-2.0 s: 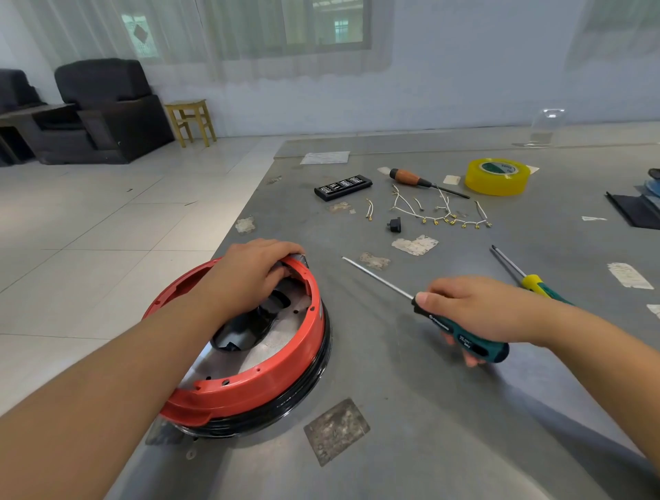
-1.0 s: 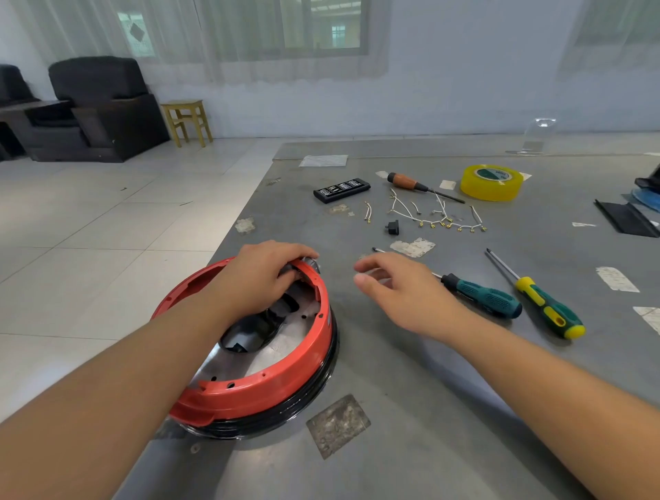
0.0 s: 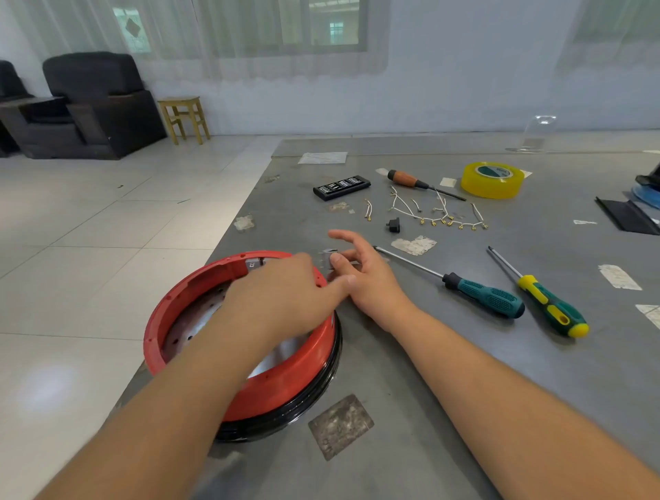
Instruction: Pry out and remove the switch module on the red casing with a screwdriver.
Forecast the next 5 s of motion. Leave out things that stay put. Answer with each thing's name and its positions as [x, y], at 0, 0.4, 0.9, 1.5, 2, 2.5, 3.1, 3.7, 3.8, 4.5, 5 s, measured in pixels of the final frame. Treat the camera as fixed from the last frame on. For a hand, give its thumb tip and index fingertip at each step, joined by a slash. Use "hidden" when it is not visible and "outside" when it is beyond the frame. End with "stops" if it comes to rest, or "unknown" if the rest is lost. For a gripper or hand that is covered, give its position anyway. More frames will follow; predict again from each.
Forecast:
round red casing with black base: [242, 340] [252, 300] [254, 290] [260, 286] [258, 286] [262, 284] [275, 272] [293, 266] [294, 265] [284, 262] [283, 260]
teal-handled flat screwdriver: [462, 285] [462, 285] [462, 285] [462, 285] [453, 283] [445, 281] [431, 279] [424, 284] [422, 286] [417, 294] [415, 301]
grey switch module: [332, 258] [342, 248] [376, 219] [361, 226] stops
grey switch module: hidden hidden hidden hidden hidden hidden [305, 295] [335, 286] [339, 283] [305, 284] [306, 284]
grey switch module: hidden hidden hidden hidden hidden hidden hidden [349, 275] [352, 273] [323, 277] [323, 275]
left hand: [355, 279]/[310, 288] [332, 290]/[319, 283] [319, 300]/[309, 307] [318, 292]/[310, 304] [321, 289]/[308, 299] [323, 295]/[309, 299] [292, 292]/[297, 283] [312, 298]/[323, 271] [326, 289]/[328, 265] [291, 276]/[304, 262] [294, 277]/[303, 261]
right hand: [334, 257]/[328, 240] [338, 264]/[342, 243] [377, 223]/[379, 218] [361, 230]/[361, 219] [362, 237]/[363, 218] [434, 279]/[449, 275] [428, 280]/[432, 278] [408, 279]/[418, 283] [403, 281]/[417, 283] [412, 291]/[410, 294] [408, 295]/[416, 298]

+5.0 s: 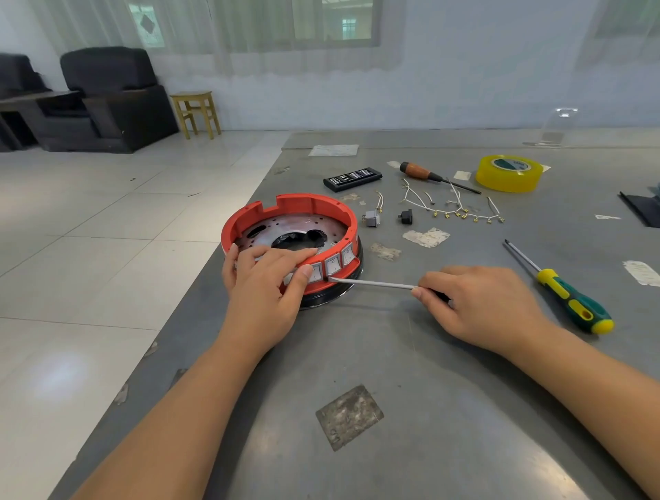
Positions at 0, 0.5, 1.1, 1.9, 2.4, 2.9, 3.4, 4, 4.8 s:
round red casing with black base: [292, 247] [295, 251] [304, 258] stops
teal-handled flat screwdriver: [428, 291] [426, 287] [412, 271] [414, 275] [426, 278] [425, 276] [427, 275] [427, 274] [405, 255]
grey switch module: [315, 272] [314, 277] [312, 288] stops
grey switch module: [332, 264] [333, 270] [334, 282] stops
left hand: [302, 265]/[312, 249] [302, 261]/[320, 254] [295, 263]/[320, 265] [307, 287]/[321, 272] [315, 302]/[313, 266] [318, 300]/[308, 281] [316, 299]/[307, 285] [321, 296]/[311, 280] [319, 298]/[312, 282]
right hand: [420, 286]/[428, 290] [414, 283]/[426, 290] [409, 269]/[414, 272] [410, 273]/[415, 278] [423, 273]/[434, 279] [423, 270]/[435, 276] [425, 266]/[439, 272] [423, 266]/[434, 273] [401, 251]/[408, 255]

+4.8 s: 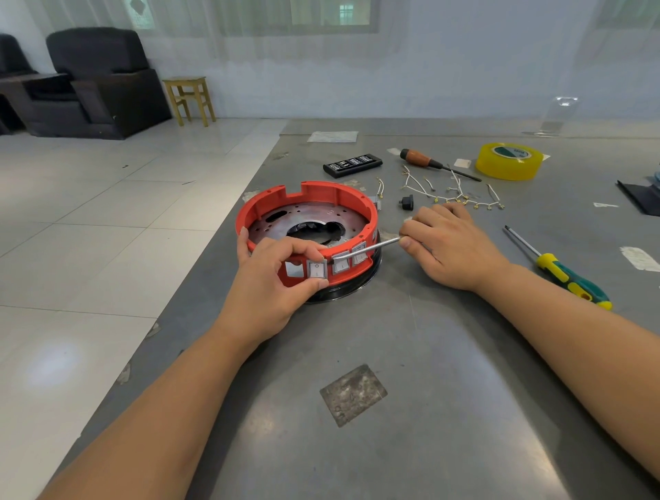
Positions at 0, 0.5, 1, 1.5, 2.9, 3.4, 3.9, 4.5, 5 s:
teal-handled flat screwdriver: [408, 237] [406, 255] [448, 251] [455, 260] [472, 280] stops
grey switch module: [317, 269] [315, 269] [319, 264] [322, 264] [318, 265] [319, 268] [321, 267] [330, 258] [337, 257]
left hand: [324, 278]/[317, 262] [322, 279]/[317, 262] [325, 273]/[321, 257] [310, 257]/[313, 243] [302, 253]/[317, 244] [302, 253]/[317, 245] [302, 254]/[318, 243] [327, 273]/[331, 243] [336, 276]/[331, 250]
right hand: [405, 234]/[411, 239] [402, 252]/[409, 254] [446, 247]/[454, 261] [445, 252]/[466, 262] [325, 261]/[328, 258] [326, 264]/[327, 259] [311, 274]/[326, 255] [335, 259]/[338, 247] [343, 245]/[342, 243]

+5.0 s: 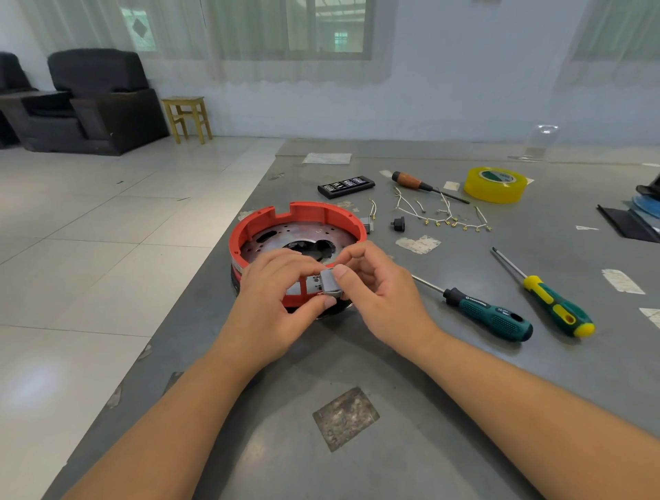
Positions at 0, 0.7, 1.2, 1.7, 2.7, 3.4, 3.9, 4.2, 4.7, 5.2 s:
teal-handled flat screwdriver: [462, 301] [462, 301] [462, 301] [462, 301] [443, 287] [404, 278] [411, 272] [425, 273] [420, 277] [419, 263]
grey switch module: [330, 280] [357, 233] [381, 225] stops
grey switch module: hidden [335, 276] [335, 276] [324, 273] [317, 281] [318, 278] [319, 278] [320, 276] [315, 277] [318, 285]
left hand: [329, 297]/[324, 271] [324, 286]/[317, 253] [332, 277]/[328, 260] [319, 271]/[320, 259] [312, 278]/[309, 260] [305, 268]/[310, 277] [313, 271]/[311, 256] [313, 273]/[313, 255] [310, 270]/[315, 257] [310, 279]/[317, 263]
right hand: [336, 267]/[335, 266] [362, 243]/[366, 234] [385, 226]/[387, 220] [383, 222]/[382, 220] [430, 281]/[443, 285] [383, 277]/[392, 276] [393, 267]/[404, 281] [411, 271]/[426, 283] [405, 272]/[425, 284] [389, 265]/[423, 272]

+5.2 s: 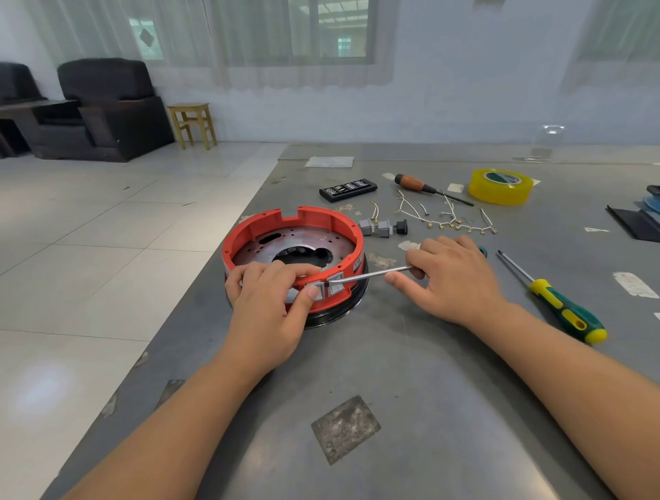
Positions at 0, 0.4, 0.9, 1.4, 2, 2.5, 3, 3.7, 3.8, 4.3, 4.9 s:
round red casing with black base: [295, 264] [297, 266] [293, 264] [285, 260] [279, 260] [281, 261] [292, 265] stops
teal-handled flat screwdriver: [420, 268] [405, 257] [422, 278] [420, 290] [423, 289] [418, 292] [418, 284] [405, 270] [406, 270] [412, 287] [407, 279]
left hand: [309, 284]/[316, 268] [309, 288]/[318, 267] [308, 283]/[318, 264] [305, 278]/[310, 259] [303, 274]/[307, 256] [301, 275]/[308, 253] [304, 282]/[314, 259] stops
right hand: [390, 270]/[425, 277] [380, 262]/[407, 263] [398, 278]/[428, 291] [393, 289]/[432, 306] [395, 283]/[435, 303] [393, 287]/[430, 306] [390, 282]/[426, 296] [382, 273]/[409, 276] [383, 274]/[407, 275] [380, 287]/[421, 297] [373, 283]/[411, 284]

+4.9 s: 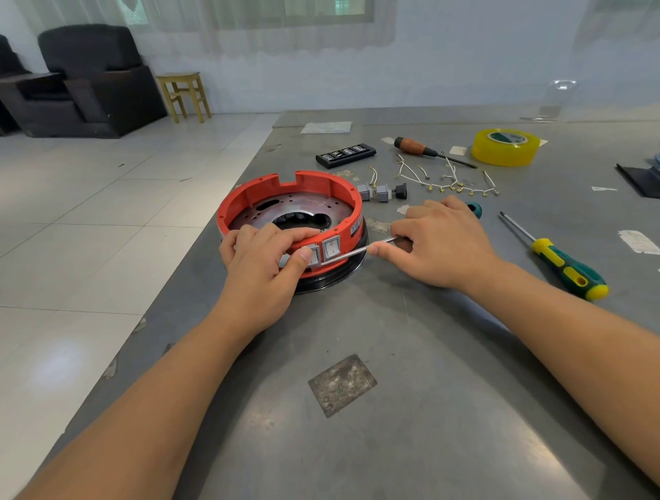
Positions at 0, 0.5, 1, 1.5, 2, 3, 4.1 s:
round red casing with black base: [292, 230] [291, 230] [296, 230] [295, 230] [295, 229] [305, 232] [304, 230]
teal-handled flat screwdriver: [404, 237] [400, 233] [412, 240] [432, 229] [428, 227] [417, 228] [394, 291]
grey switch module: [311, 255] [312, 255] [320, 256] [320, 255] [320, 254] [325, 262] [326, 259]
left hand: [303, 243]/[314, 223] [303, 243]/[313, 223] [310, 246]/[317, 228] [311, 245]/[318, 228] [311, 244]/[317, 226] [317, 250]/[332, 228] [319, 249]/[327, 232]
right hand: [371, 245]/[410, 247] [370, 242]/[408, 241] [384, 247]/[425, 250] [404, 227]/[443, 240] [401, 228]/[435, 240] [396, 231]/[420, 238] [357, 291]/[374, 271]

